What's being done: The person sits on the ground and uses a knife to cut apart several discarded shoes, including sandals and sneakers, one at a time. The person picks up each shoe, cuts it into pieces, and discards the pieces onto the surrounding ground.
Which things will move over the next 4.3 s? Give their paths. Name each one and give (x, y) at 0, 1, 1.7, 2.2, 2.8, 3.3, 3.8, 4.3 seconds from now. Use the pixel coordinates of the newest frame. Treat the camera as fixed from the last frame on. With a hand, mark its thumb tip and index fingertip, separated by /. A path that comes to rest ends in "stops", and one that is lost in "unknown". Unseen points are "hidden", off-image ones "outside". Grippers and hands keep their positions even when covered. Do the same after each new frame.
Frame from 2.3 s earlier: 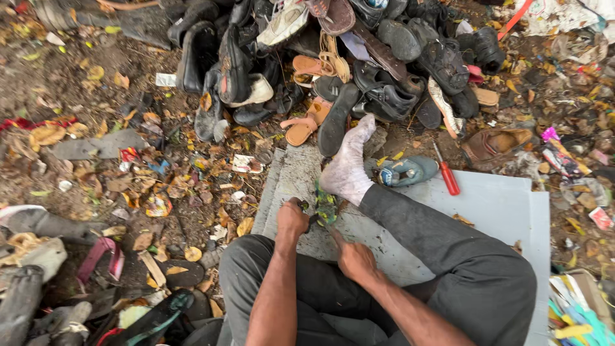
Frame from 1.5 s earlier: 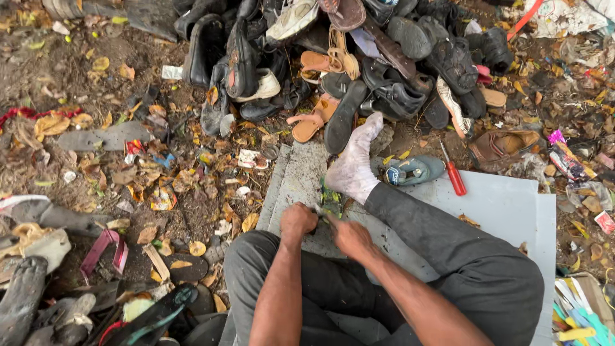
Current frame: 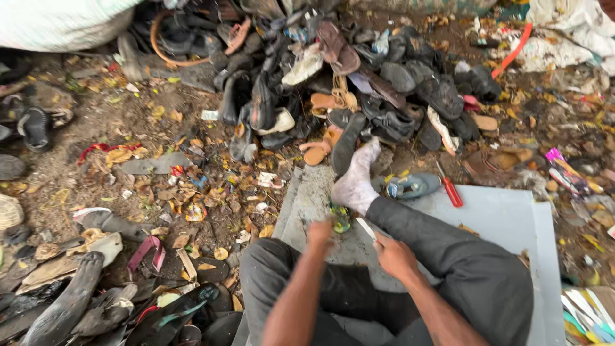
red-handled knife: (369, 232) (377, 233) (394, 216) (338, 229) (344, 220) (357, 224) (363, 217) (349, 223)
green camouflage sandal: (339, 218) (346, 247) (289, 230) hidden hidden hidden hidden hidden
tan flat sandal: (321, 147) (321, 147) (321, 147) (321, 147) (304, 164) (297, 198) (327, 211) (330, 208)
pink sandal strap: (315, 146) (315, 146) (315, 146) (315, 146) (306, 168) (298, 187) (324, 193) (326, 194)
left hand: (325, 214)/(321, 221) (334, 240)/(328, 234) (257, 233)/(252, 230) (288, 156)/(283, 146) (306, 178)/(301, 181) (316, 214)/(307, 206) (334, 223)/(338, 221) (333, 221)/(330, 221)
right hand: (376, 246)/(373, 233) (362, 241)/(372, 221) (384, 229)/(395, 217) (343, 237)/(341, 229) (346, 229)/(346, 218) (357, 234)/(359, 222) (364, 231)/(366, 217) (353, 230)/(353, 226)

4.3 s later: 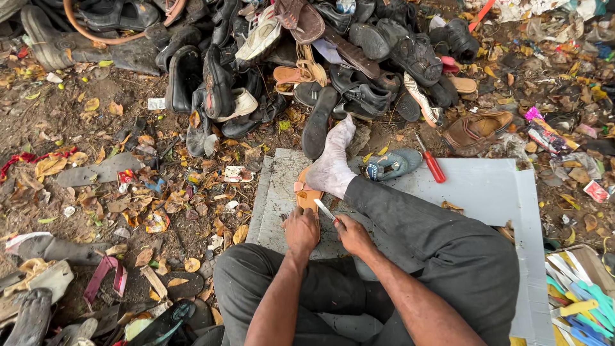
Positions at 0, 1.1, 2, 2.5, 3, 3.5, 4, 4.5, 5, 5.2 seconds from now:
red-handled knife: (330, 215) (339, 205) (340, 207) (333, 204) (318, 186) (318, 188) (319, 194) (320, 196) (320, 192) (329, 222)
tan flat sandal: (307, 202) (301, 205) (300, 212) (300, 212) (301, 211) (300, 212) (304, 214) (306, 212) (307, 207) (308, 214)
pink sandal strap: (301, 186) (305, 191) (304, 193) (304, 193) (305, 194) (308, 196) (311, 199) (312, 197) (313, 192) (315, 203)
left hand: (312, 215)/(309, 216) (305, 223)/(298, 222) (309, 191)/(307, 192) (307, 191)/(305, 194) (314, 195)/(312, 196) (315, 194)/(310, 198) (315, 198)/(310, 199) (314, 199)/(312, 201) (314, 195)/(313, 195) (316, 201)/(313, 200)
right hand: (335, 222)/(334, 217) (343, 214)/(343, 210) (343, 214)/(343, 212) (337, 213)/(337, 209) (323, 194)/(324, 188) (323, 200)/(323, 195) (324, 206)/(327, 206) (322, 211)/(325, 209) (322, 209)/(323, 207) (329, 231)/(330, 228)

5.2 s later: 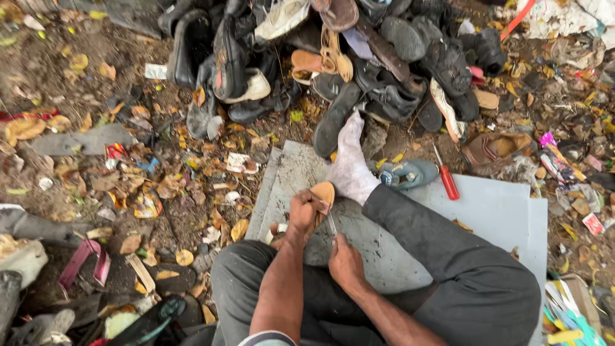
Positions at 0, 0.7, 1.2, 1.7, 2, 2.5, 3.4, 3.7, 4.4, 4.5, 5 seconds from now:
red-handled knife: (333, 229) (328, 231) (329, 225) (320, 208) (303, 178) (314, 201) (297, 204) (300, 204) (353, 212) (352, 212) (348, 187)
tan flat sandal: (311, 216) (310, 217) (305, 216) (303, 219) (302, 213) (305, 214) (308, 216) (308, 213) (315, 210) (318, 213) (330, 200)
pink sandal strap: (319, 205) (294, 190) hidden hidden hidden hidden (233, 195) stops
left hand: (321, 204)/(318, 202) (299, 190)/(295, 186) (300, 195)/(289, 190) (294, 187)/(289, 188) (299, 185)/(290, 185) (268, 176)/(251, 177) (302, 223)/(300, 220) (306, 225)/(303, 222) (312, 215)/(314, 209) (319, 211)/(322, 204) (332, 197)/(336, 190)
right hand: (333, 238)/(334, 234) (334, 244)/(335, 240) (339, 241)/(338, 236) (324, 222)/(323, 213) (312, 188)/(307, 177) (321, 220)/(319, 208) (315, 214)/(301, 199) (323, 227)/(308, 206) (363, 235)/(357, 217) (361, 227)/(359, 212) (358, 207)/(353, 185)

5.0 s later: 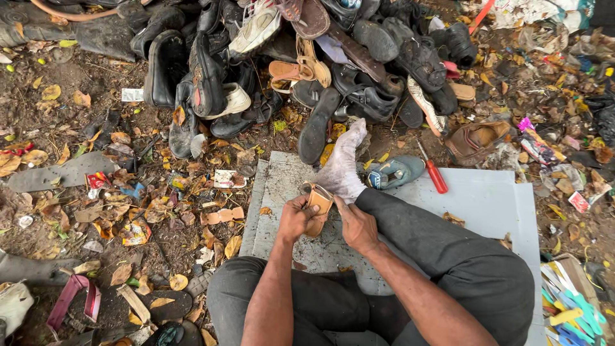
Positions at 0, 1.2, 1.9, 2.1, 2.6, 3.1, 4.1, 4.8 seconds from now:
red-handled knife: (332, 196) (352, 224) (317, 187) (321, 179) (316, 194) (366, 216) (330, 219) (330, 219)
tan flat sandal: (316, 210) (316, 197) (306, 208) (304, 210) (273, 205) (288, 200) (302, 209) (299, 200)
left hand: (318, 206)/(321, 200) (310, 208)/(310, 204) (304, 214)/(305, 207) (296, 216)/(296, 205) (294, 203)/(280, 194) (298, 195)/(294, 195) (309, 213)/(309, 213) (302, 213)/(301, 209)
right hand: (344, 214)/(337, 194) (371, 246)/(356, 224) (317, 194)/(325, 193) (319, 187)/(326, 188) (309, 207)/(310, 208) (356, 230)/(352, 227) (335, 223)/(334, 220) (336, 225)/(334, 221)

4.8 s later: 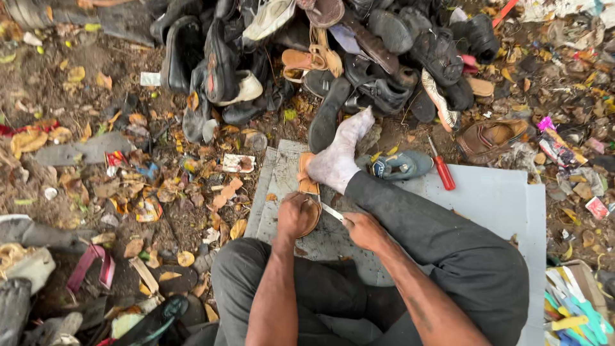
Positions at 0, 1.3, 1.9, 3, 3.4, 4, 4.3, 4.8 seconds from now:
red-handled knife: (337, 215) (328, 245) (317, 216) (301, 225) (327, 223) (373, 235) (365, 241) (369, 234)
tan flat sandal: (307, 194) (308, 205) (311, 203) (315, 208) (320, 205) (315, 214) (315, 214) (311, 203)
left hand: (310, 207)/(309, 203) (311, 201)/(293, 199) (300, 217)/(290, 219) (303, 253)/(300, 254) (313, 264)/(308, 266) (321, 321)/(327, 312) (265, 292)/(268, 276) (309, 221)/(300, 220)
right hand: (343, 222)/(342, 218) (332, 253)/(330, 248) (323, 227)/(320, 215) (320, 239)/(308, 226) (335, 241)/(327, 227) (382, 253)/(380, 237) (375, 256)/(372, 238) (378, 250)/(374, 231)

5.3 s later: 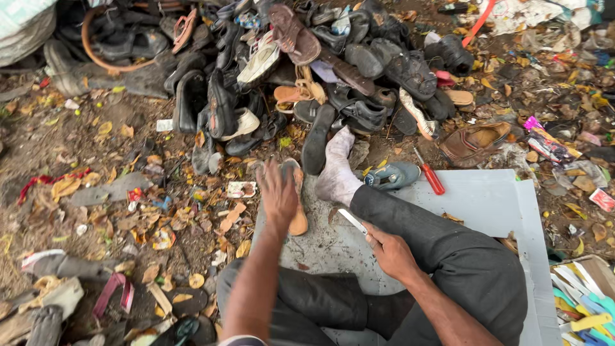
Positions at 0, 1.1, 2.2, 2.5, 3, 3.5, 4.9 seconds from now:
red-handled knife: (359, 227) (346, 234) (343, 229) (328, 223) (344, 234) (344, 241) (342, 232)
tan flat sandal: (294, 197) (313, 207) stops
left hand: (299, 194)/(285, 173) (318, 218)/(314, 208) (311, 215)/(310, 210) (309, 220)/(309, 216) (309, 221)/(307, 217) (311, 218)/(307, 215) (304, 221)/(297, 224)
right hand: (368, 238)/(364, 222) (354, 241)/(351, 230) (353, 232)/(349, 228) (334, 227)/(331, 221) (353, 240)/(347, 235) (352, 249)/(346, 246) (347, 236)/(346, 237)

